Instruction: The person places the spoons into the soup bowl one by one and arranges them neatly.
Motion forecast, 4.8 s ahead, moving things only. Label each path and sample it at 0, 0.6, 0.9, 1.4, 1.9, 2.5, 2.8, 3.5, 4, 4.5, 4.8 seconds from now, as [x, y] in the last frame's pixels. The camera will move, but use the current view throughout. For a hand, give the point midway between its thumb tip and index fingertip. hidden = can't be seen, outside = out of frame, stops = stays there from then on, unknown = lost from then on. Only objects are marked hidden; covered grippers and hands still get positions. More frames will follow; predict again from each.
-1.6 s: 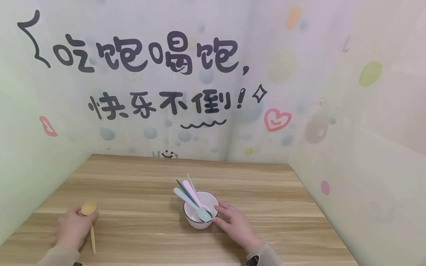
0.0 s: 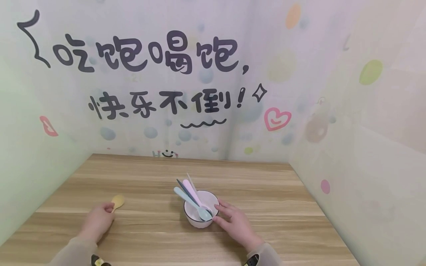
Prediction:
yellow spoon: [114, 207] [141, 203] [150, 203] [149, 203] [149, 204] [149, 203] [153, 204] stops
left hand: [113, 209] [139, 205] [148, 205] [146, 206] [143, 210] [144, 214] [144, 214] [145, 213] [144, 214] [141, 214] [141, 212]

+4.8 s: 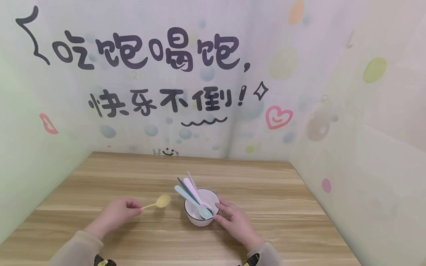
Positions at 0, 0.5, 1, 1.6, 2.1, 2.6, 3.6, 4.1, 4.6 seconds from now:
yellow spoon: [155, 205] [165, 201] [174, 200] [185, 200] [190, 203] [193, 206] [197, 209] stops
left hand: [142, 210] [152, 206] [161, 203] [170, 202] [176, 204] [180, 205] [186, 204] stops

